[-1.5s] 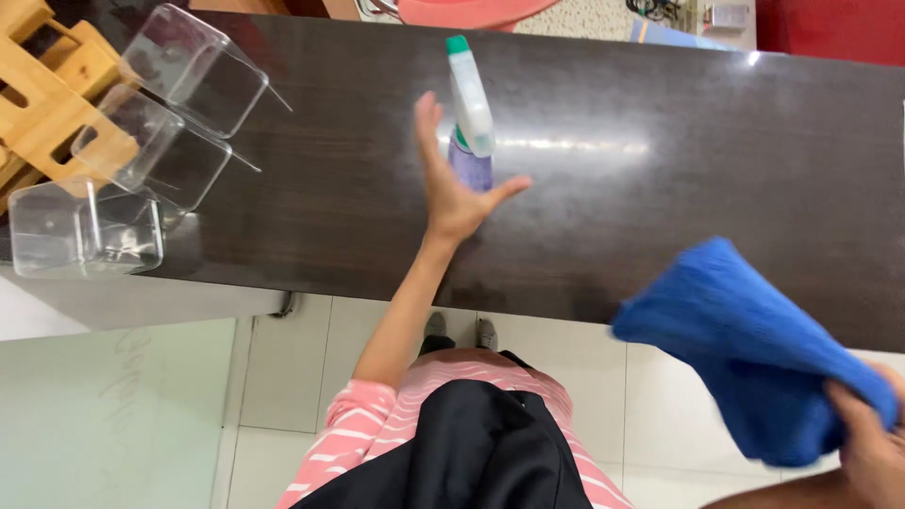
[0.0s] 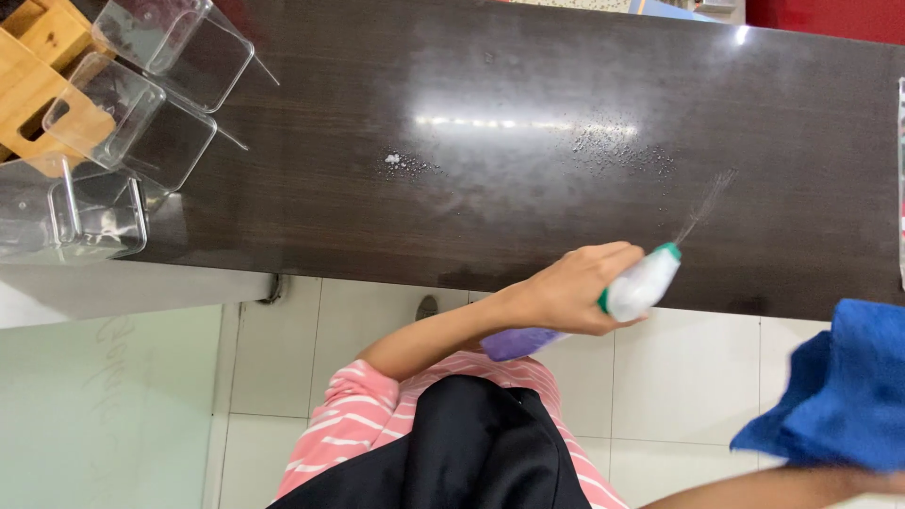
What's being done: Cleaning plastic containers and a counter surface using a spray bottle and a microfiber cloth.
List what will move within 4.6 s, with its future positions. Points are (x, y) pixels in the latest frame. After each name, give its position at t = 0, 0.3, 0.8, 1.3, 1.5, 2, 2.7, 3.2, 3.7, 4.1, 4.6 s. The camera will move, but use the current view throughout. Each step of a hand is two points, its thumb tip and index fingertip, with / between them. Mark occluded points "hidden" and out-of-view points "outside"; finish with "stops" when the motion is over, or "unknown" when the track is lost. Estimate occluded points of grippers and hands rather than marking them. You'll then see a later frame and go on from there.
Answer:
purple spray bottle with white and green trigger head: (583, 311) (415, 327) (290, 386) (293, 360) (292, 353) (240, 390) (218, 407) (220, 403) (222, 397) (226, 403) (233, 379)
blue microfiber cloth: hidden (769, 240) (438, 174) (649, 226) (753, 269) (507, 159) (355, 130) (403, 139) (359, 196) (368, 42) (518, 54)
left hand: (637, 321)/(636, 268) (463, 317)/(449, 280) (300, 343)/(271, 333) (311, 318)/(286, 308) (307, 318)/(280, 305) (248, 354)/(214, 347) (218, 372)/(190, 373) (217, 368)/(189, 370) (218, 365)/(190, 366) (224, 378)/(188, 372) (233, 353)/(196, 340)

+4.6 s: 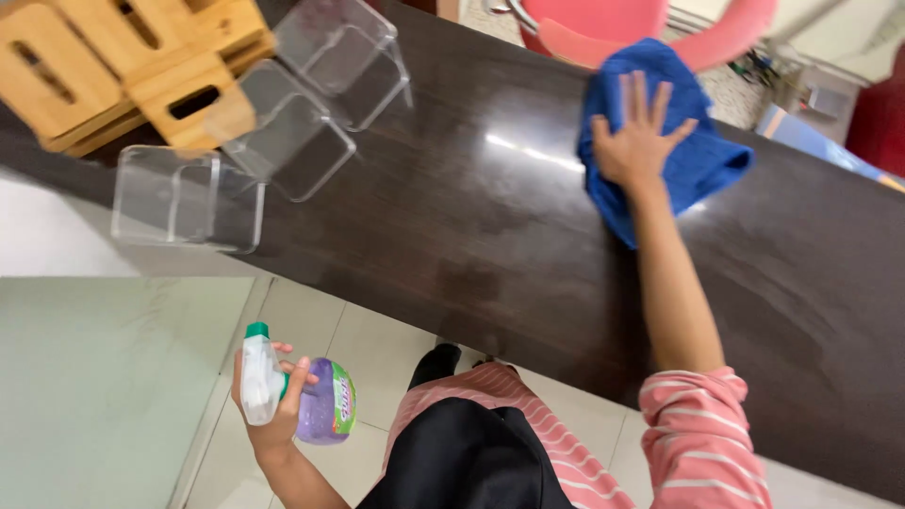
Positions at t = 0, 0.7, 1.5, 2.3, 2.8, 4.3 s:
purple spray bottle with white and green trigger head: (301, 390) (267, 444) (300, 396) (386, 392) (405, 405) (401, 426)
blue microfiber cloth: (655, 137) (745, 219) (633, 291) (518, 326) (784, 357) (756, 286)
left hand: (306, 363)/(276, 343) (269, 420)/(238, 397) (308, 375)/(288, 350) (395, 374)/(378, 343) (415, 387)/(398, 358) (411, 408)/(394, 377)
right hand: (601, 120)/(629, 79) (700, 185)/(752, 163) (569, 276)/(600, 235) (456, 361)/(473, 307) (710, 345)/(742, 301) (681, 283)/(707, 236)

